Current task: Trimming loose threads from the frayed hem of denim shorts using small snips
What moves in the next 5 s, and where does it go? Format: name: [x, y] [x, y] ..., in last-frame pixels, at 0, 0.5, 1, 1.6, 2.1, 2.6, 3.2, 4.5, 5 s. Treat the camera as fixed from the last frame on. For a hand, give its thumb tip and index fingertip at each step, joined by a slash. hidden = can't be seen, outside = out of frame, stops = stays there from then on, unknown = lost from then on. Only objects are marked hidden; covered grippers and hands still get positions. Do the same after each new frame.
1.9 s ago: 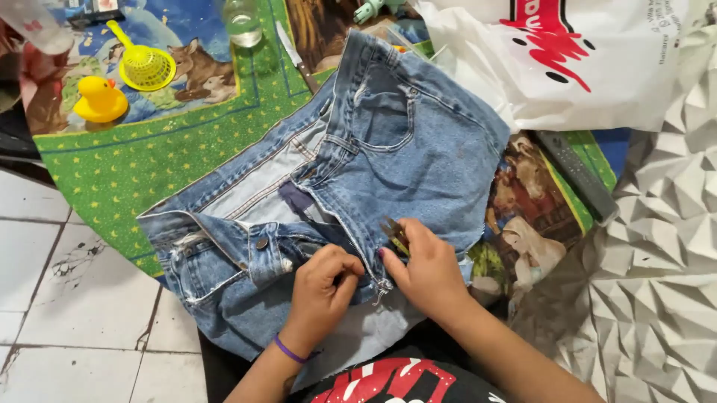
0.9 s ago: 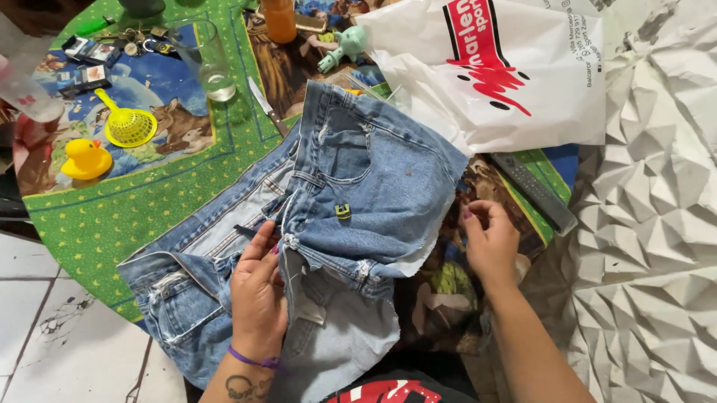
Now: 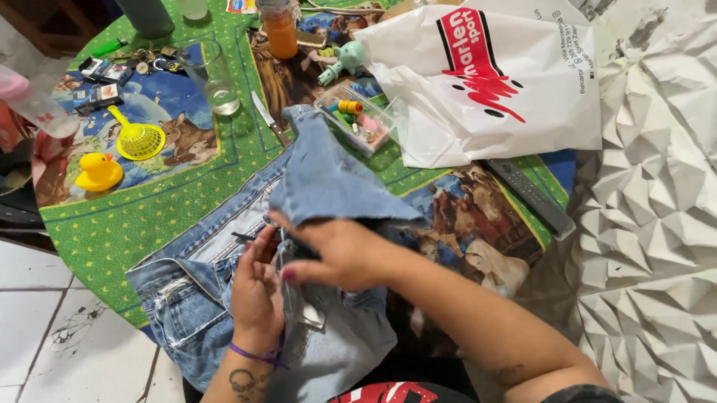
blue denim shorts: [286, 246] [276, 256] [292, 259] [313, 250] [303, 254] [302, 254] [313, 245] [309, 246] [307, 241]
left hand: [250, 244]/[273, 228] [254, 244]/[267, 235] [269, 259]/[308, 241] [326, 316]/[328, 295] [320, 283]/[321, 263] [300, 238]/[302, 225] [307, 285]/[320, 254] [328, 274]/[329, 282] [327, 277]/[319, 270]
right hand: [287, 273]/[270, 211] [312, 372]/[309, 366] [342, 274]/[337, 240] [455, 225]/[458, 234] [427, 212]/[436, 196] [377, 231]/[386, 228] [338, 303]/[331, 298] [379, 270]/[375, 257] [370, 253]/[367, 257]

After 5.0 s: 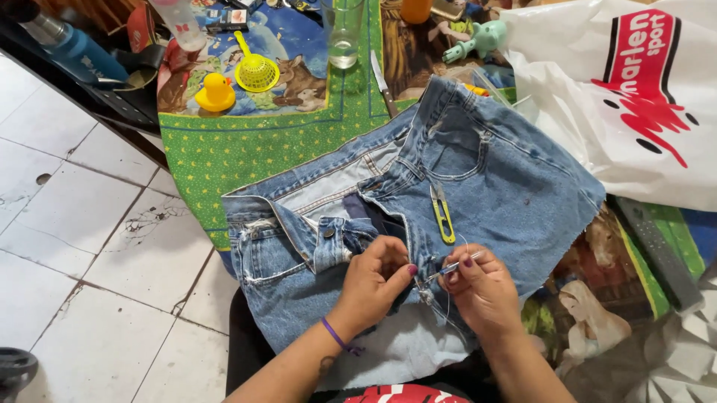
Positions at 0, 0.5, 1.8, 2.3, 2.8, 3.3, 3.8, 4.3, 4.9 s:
blue seam ripper with clear handle: [454, 266] [457, 267] [458, 268] [460, 303] [465, 303] [455, 291] [461, 275] [460, 273] [459, 306]
left hand: [413, 267]/[407, 258] [412, 268]/[410, 268] [411, 286]/[424, 270] [414, 283]/[428, 274] [418, 287]/[430, 258] [417, 281]/[419, 269] [426, 284]/[420, 266] [425, 284]/[418, 276] [424, 282]/[420, 277]
right hand: [462, 257]/[455, 259] [459, 262]/[451, 262] [464, 264]/[463, 262] [451, 306]/[461, 296] [459, 304]/[466, 301] [435, 297]/[440, 285] [441, 290]/[449, 280] [443, 289]/[451, 280] [460, 314]/[462, 307]

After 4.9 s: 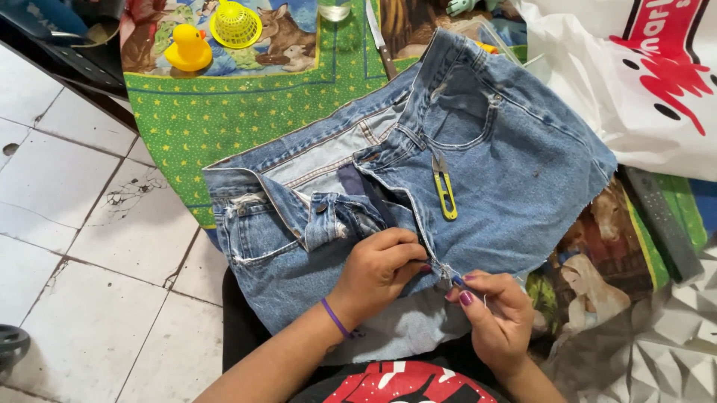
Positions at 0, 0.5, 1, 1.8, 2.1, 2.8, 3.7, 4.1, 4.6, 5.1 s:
blue seam ripper with clear handle: [464, 285] [462, 281] [462, 283] [459, 280] [454, 284] [448, 279] [465, 269] [470, 265] [488, 241] [490, 245]
left hand: [428, 262]/[425, 257] [429, 262]/[424, 257] [430, 263]/[425, 257] [427, 259]/[423, 254] [426, 258]/[421, 252] [425, 257]/[421, 254] [422, 258]/[421, 257] [415, 263]/[424, 268] [416, 272]/[427, 272] [419, 271]/[430, 270]
right hand: [466, 294]/[467, 286] [467, 292]/[465, 284] [467, 292]/[466, 284] [456, 287]/[459, 273] [448, 289]/[452, 279] [442, 280]/[446, 272] [471, 274]/[467, 261] [442, 261]/[449, 257] [451, 235]/[464, 238] [449, 244]/[476, 235]

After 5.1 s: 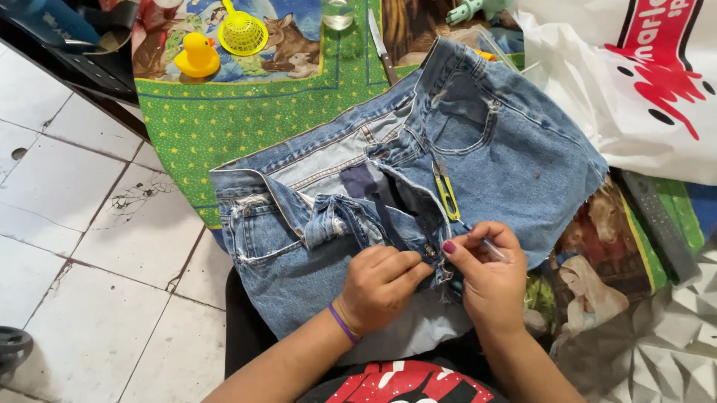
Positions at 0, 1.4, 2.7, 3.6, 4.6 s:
blue seam ripper with clear handle: [488, 245] [474, 257] [434, 271] [435, 259] [427, 269]
left hand: [418, 269]/[430, 269] [418, 254]/[417, 246] [417, 256]/[416, 251] [421, 263]/[418, 262] [416, 258]/[418, 253]
right hand: [448, 245]/[474, 236] [448, 265]/[468, 261] [439, 284]/[431, 270] [441, 265]/[436, 253] [433, 285]/[423, 276]

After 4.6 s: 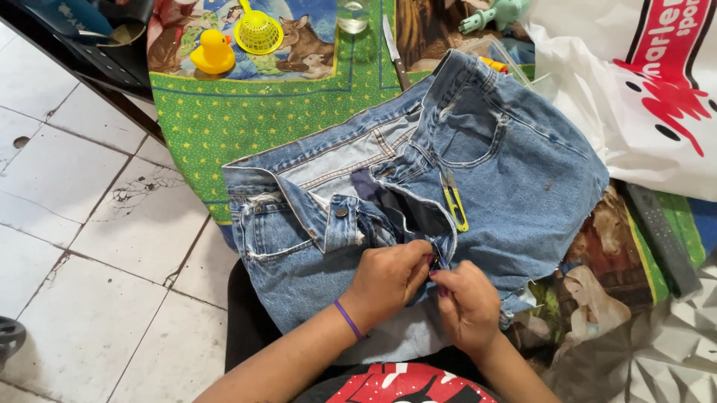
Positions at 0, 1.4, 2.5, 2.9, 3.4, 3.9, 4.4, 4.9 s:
blue seam ripper with clear handle: [438, 272] [442, 259] [450, 273] [459, 277] [470, 273] [478, 237] [508, 251] [487, 242]
left hand: [427, 261]/[429, 256] [427, 254]/[430, 242] [425, 255]/[428, 244] [426, 256]/[429, 244] [427, 256]/[430, 245] [432, 262]/[432, 256] [426, 252]/[431, 253] [443, 273]/[416, 258]
right hand: [443, 288]/[433, 279] [448, 282]/[442, 270] [456, 287]/[458, 275] [458, 281]/[467, 273] [471, 279]/[483, 282] [446, 239]/[472, 252] [468, 243]/[490, 256] [457, 239]/[475, 248]

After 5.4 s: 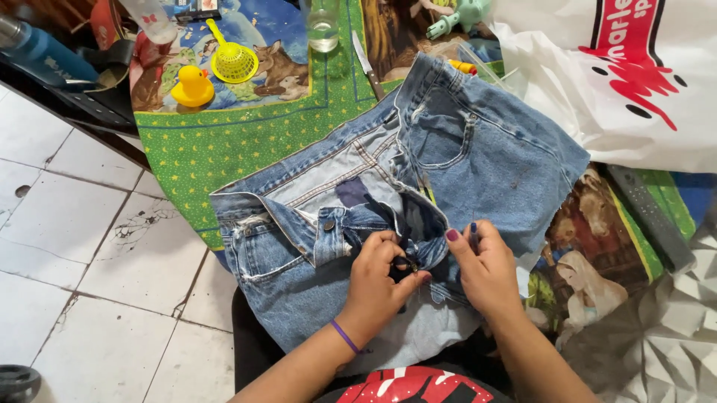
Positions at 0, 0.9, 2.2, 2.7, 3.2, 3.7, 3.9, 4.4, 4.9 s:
blue seam ripper with clear handle: [474, 236] [433, 281] [429, 281] [426, 278] [426, 280] [425, 274] [424, 275] [424, 271] [426, 282]
left hand: [428, 272]/[401, 263] [425, 270]/[401, 263] [419, 272]/[402, 263] [415, 273]/[403, 262] [416, 272]/[401, 262] [413, 271]/[400, 266] [414, 271]/[396, 268] [411, 269]/[400, 268] [420, 267]/[393, 270]
right hand: [452, 231]/[470, 253] [433, 286]/[438, 301] [431, 290]/[417, 288] [428, 285]/[418, 296] [429, 289]/[418, 299] [427, 281]/[419, 299] [427, 283]/[417, 297] [425, 275]/[422, 305] [429, 291]/[423, 311]

